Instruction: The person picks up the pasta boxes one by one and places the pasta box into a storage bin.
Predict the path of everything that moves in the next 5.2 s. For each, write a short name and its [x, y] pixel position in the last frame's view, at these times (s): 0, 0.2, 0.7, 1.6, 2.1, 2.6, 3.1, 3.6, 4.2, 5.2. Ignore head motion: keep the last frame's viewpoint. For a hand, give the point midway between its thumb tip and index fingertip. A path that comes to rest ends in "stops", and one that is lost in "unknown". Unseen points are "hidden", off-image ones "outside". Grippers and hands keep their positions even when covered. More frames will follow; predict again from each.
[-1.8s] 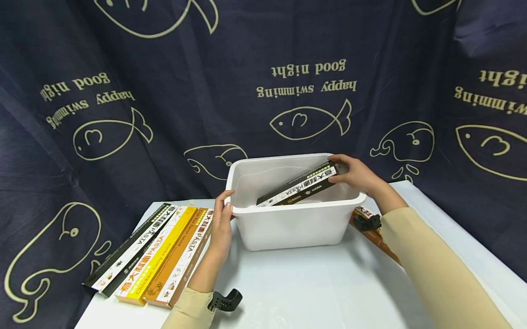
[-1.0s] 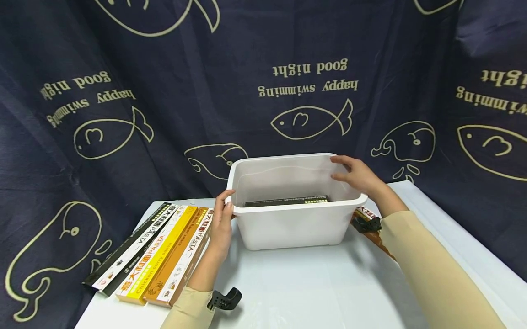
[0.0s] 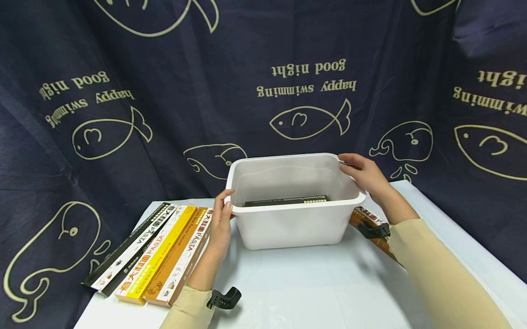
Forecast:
brown and white pasta box: [383, 244] [383, 244] [383, 244] [383, 244] [383, 244] [383, 244] [383, 244] [383, 244] [383, 244] [396, 249]
right hand: [342, 162] [347, 161] [355, 164] [367, 184] [377, 196] [382, 209] [394, 222] [400, 228] [407, 237] [414, 253]

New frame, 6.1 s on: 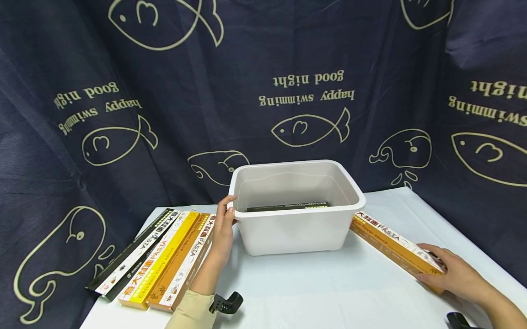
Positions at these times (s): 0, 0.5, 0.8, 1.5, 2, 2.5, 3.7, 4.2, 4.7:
brown and white pasta box: [395, 248] [399, 239] [401, 234] [404, 232] [403, 229] [403, 229] [411, 218] [417, 206] [415, 190]
right hand: [421, 262] [428, 252] [431, 246] [439, 234] [444, 233] [443, 234] [455, 225] [468, 215] [477, 202]

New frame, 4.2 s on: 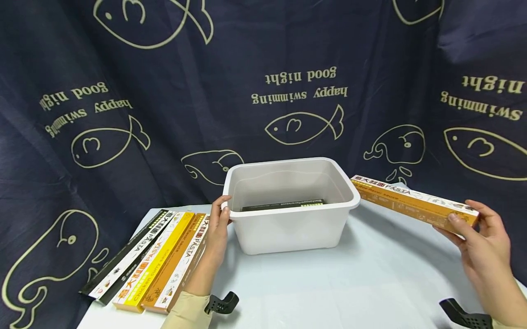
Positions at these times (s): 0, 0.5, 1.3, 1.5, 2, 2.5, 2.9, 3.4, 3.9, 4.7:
brown and white pasta box: [410, 202] [408, 186] [392, 182] [386, 183] [370, 187] [357, 188] [345, 189] [336, 189] [325, 189] [317, 190]
right hand: [461, 210] [469, 197] [451, 190] [445, 189] [427, 188] [412, 185] [398, 181] [386, 178] [375, 173] [358, 170]

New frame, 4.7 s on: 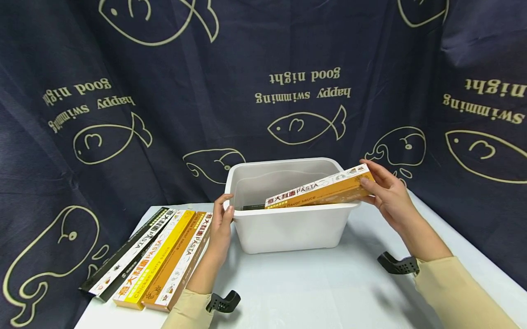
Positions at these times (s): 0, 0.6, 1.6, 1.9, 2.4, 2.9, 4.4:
brown and white pasta box: [319, 190] [316, 195] [305, 199] [300, 201] [297, 202] hidden hidden
right hand: [361, 170] [353, 171] [339, 180] [333, 187] [331, 190] [334, 187] [350, 192]

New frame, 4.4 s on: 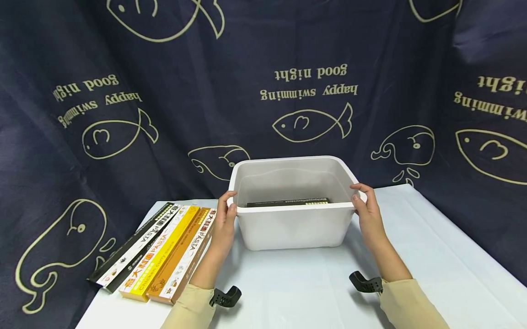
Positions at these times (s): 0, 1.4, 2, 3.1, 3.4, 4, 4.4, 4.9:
brown and white pasta box: [185, 252] [185, 252] [185, 252] [185, 252] [185, 252] [193, 252] stops
left hand: [235, 201] [212, 225] [196, 243] [174, 255] [173, 256] [181, 266] [184, 277] [184, 279]

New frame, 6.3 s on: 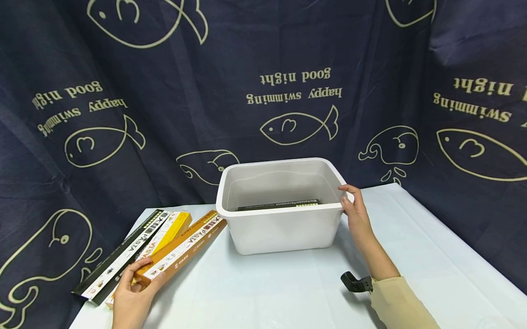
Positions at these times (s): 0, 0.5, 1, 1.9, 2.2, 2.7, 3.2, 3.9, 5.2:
brown and white pasta box: [183, 246] [182, 245] [180, 244] [166, 221] [163, 210] [174, 197] [189, 195] [200, 191] [226, 182]
left hand: [157, 267] [153, 266] [145, 263] [126, 244] [121, 234] [129, 220] [144, 212] [155, 200] [183, 176]

